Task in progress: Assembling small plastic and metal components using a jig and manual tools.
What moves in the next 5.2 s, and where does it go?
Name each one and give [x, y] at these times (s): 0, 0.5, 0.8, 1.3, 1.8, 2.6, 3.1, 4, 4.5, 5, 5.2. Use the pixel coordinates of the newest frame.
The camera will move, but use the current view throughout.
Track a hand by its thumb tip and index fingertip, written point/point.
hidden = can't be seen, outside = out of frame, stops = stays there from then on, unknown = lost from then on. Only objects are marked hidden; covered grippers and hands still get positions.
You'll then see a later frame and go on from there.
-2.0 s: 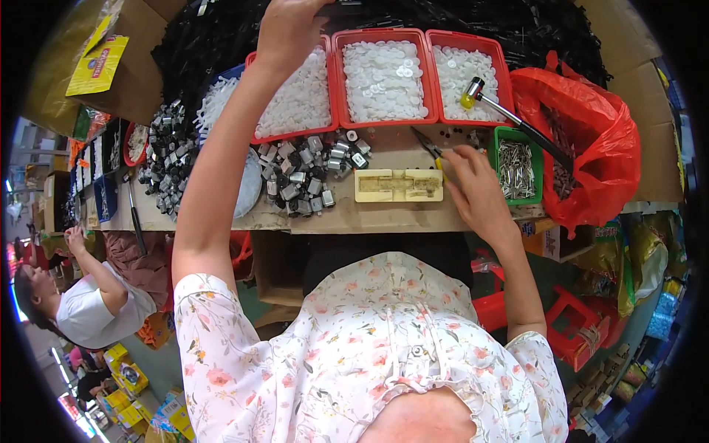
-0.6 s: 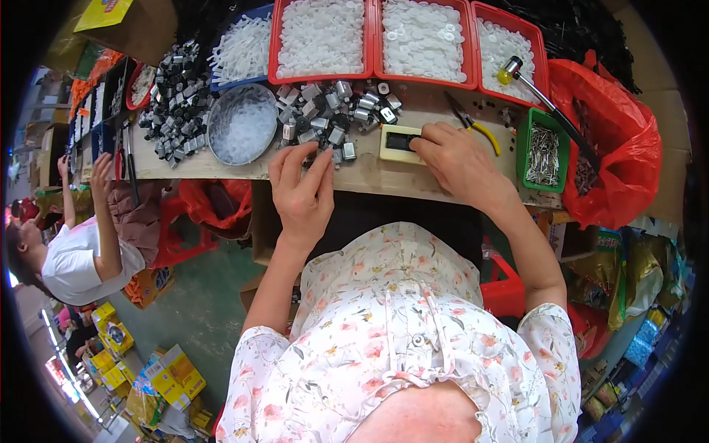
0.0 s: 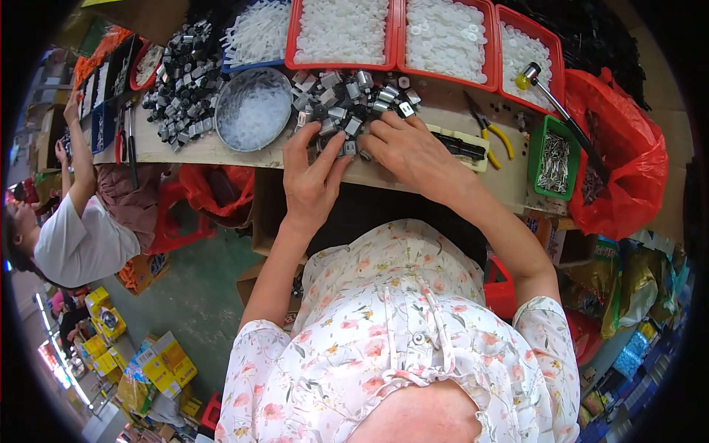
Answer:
small silver motor: [367, 148] [417, 138] stops
small white crown gear: hidden hidden hidden hidden hidden hidden [439, 127] [449, 132] [448, 140] [444, 148] [441, 150]
thin metal axle pin: hidden hidden hidden hidden hidden hidden [448, 129] [454, 135] [452, 141] [447, 149] [441, 150]
left hand: [344, 159]/[340, 134] [354, 160]/[356, 136] [390, 158]/[399, 137] [395, 158]/[408, 136] [374, 86]/[378, 68] [386, 31]/[381, 23] [427, 119]/[431, 116] [436, 128]/[439, 123] [434, 138]/[436, 133] [435, 154]/[434, 141] [442, 160]/[441, 136]
right hand: [383, 161]/[368, 146] [421, 144]/[428, 131] [426, 144]/[431, 128] [424, 145]/[429, 129] [556, 159]/[559, 154] [550, 146]/[554, 142] [455, 137]/[455, 125] [465, 143]/[466, 134] [459, 146]/[464, 135] [453, 152]/[460, 147] [450, 154]/[454, 145]

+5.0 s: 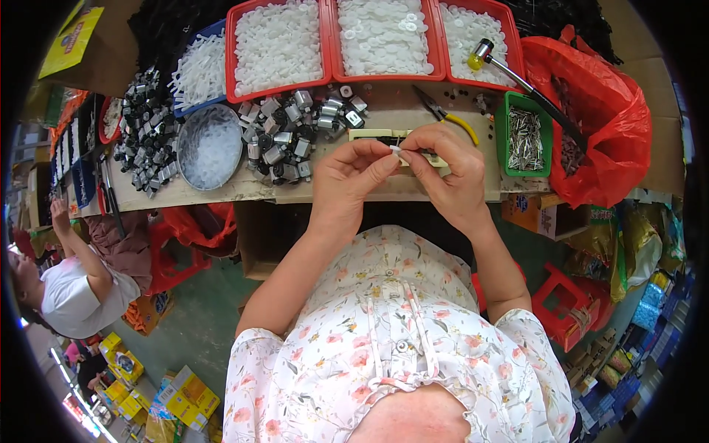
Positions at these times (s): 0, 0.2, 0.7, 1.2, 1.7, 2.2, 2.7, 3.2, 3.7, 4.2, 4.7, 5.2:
small white crown gear: [397, 152] [394, 154] [388, 146] [385, 145] [384, 146] [384, 146] [384, 146] hidden hidden hidden hidden hidden
thin metal axle pin: [400, 153] [394, 154] [388, 148] [386, 146] [385, 146] [385, 146] [385, 146] hidden hidden hidden hidden hidden
flat white plastic gear: hidden hidden hidden hidden hidden hidden [412, 87] [422, 116] [420, 122] [404, 140] [392, 145] [390, 144]
thin metal axle pin: hidden hidden hidden hidden hidden hidden [451, 108] [429, 121] [422, 123] [404, 142] [392, 146] [390, 145]
left hand: [388, 160]/[386, 147] [397, 165]/[392, 140] [378, 167]/[379, 147] [380, 166]/[384, 149] [390, 157]/[384, 145] [387, 59]/[380, 54] [409, 83]/[405, 80] [417, 115]/[415, 108] [411, 126]/[411, 117] [398, 156]/[398, 130] [381, 162]/[381, 144] [381, 159]/[378, 144]
right hand: [407, 154]/[412, 148] [405, 156]/[407, 147] [401, 146]/[401, 137] [398, 145]/[400, 137] [517, 128]/[519, 121] [528, 130]/[528, 125] [463, 114]/[464, 103] [437, 131]/[439, 119] [430, 131]/[433, 117] [415, 148]/[413, 138] [405, 157]/[403, 146] [403, 151]/[400, 142]

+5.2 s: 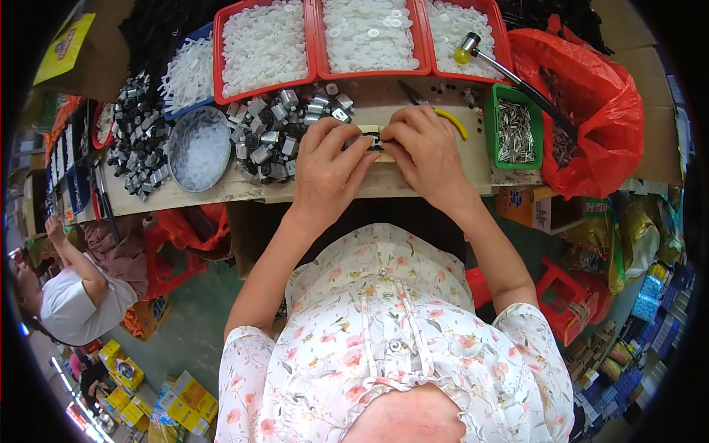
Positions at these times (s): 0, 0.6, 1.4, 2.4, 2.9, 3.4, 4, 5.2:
small white plastic gear: hidden hidden hidden [462, 91] [449, 107] [440, 116] [433, 116] [408, 134]
thin metal axle pin: hidden hidden hidden [483, 101] [461, 112] [444, 118] [434, 118] [410, 135]
left hand: [368, 155]/[365, 141] [363, 150]/[364, 136] [439, 60]/[440, 53] [456, 86]/[453, 84] [445, 106]/[443, 102] [434, 108]/[433, 102] [434, 131]/[435, 99] [410, 144]/[410, 121]
right hand: [390, 147]/[387, 138] [434, 128]/[435, 112] [509, 124]/[512, 121] [490, 110]/[495, 102] [470, 119]/[470, 109] [454, 118]/[454, 110] [441, 128]/[445, 117] [420, 141]/[423, 131]

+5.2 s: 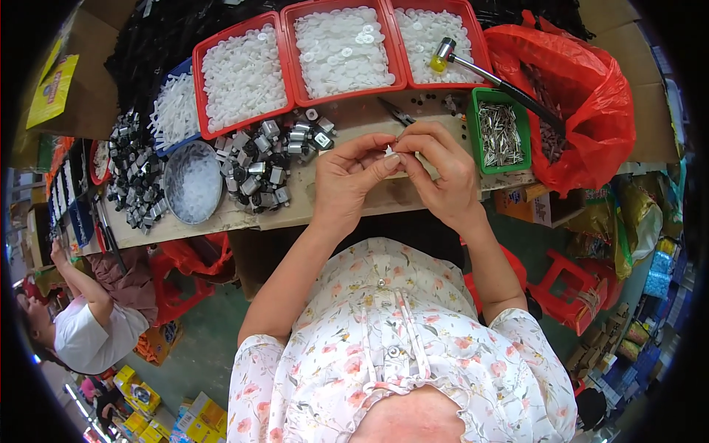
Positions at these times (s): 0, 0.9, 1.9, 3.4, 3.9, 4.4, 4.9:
small white plastic gear: [390, 152] [374, 161] [365, 163] hidden hidden hidden hidden
thin metal axle pin: [392, 153] [376, 161] [366, 163] hidden hidden hidden hidden
metal shaft with pinkish gear: hidden hidden hidden hidden [580, 131] [561, 146] [539, 150]
left hand: [392, 161]/[391, 138] [360, 169]/[355, 150] [362, 184]/[366, 169] [181, 94]/[177, 85] [184, 85]/[178, 78] [190, 76]/[184, 77] [183, 80]/[178, 83]
right hand: [403, 158]/[404, 147] [392, 161]/[391, 153] [386, 175]/[371, 159] [563, 97]/[562, 84] [581, 134]/[585, 125] [562, 149]/[567, 144] [539, 154]/[546, 144]

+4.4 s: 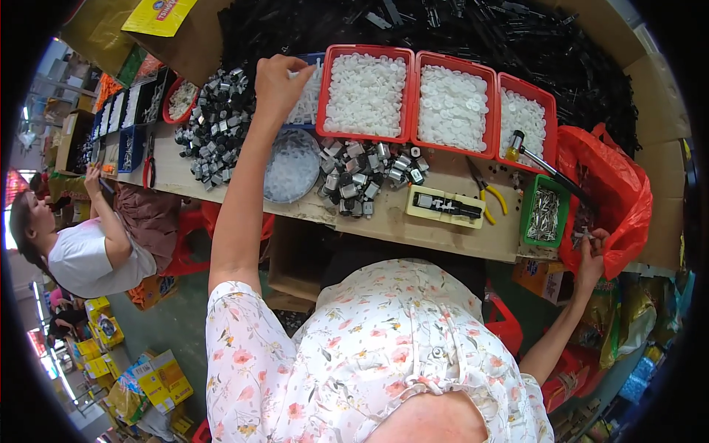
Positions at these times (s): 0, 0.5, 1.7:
white plastic stick: [315, 68] [306, 58] [311, 152]
metal shaft with pinkish gear: [586, 235] [568, 234] [556, 226]
left hand: [311, 68]/[302, 66] [303, 69]/[296, 69] [302, 156]/[299, 149]
right hand: [587, 237]/[592, 234] [568, 237]/[575, 230] [554, 228]/[560, 217]

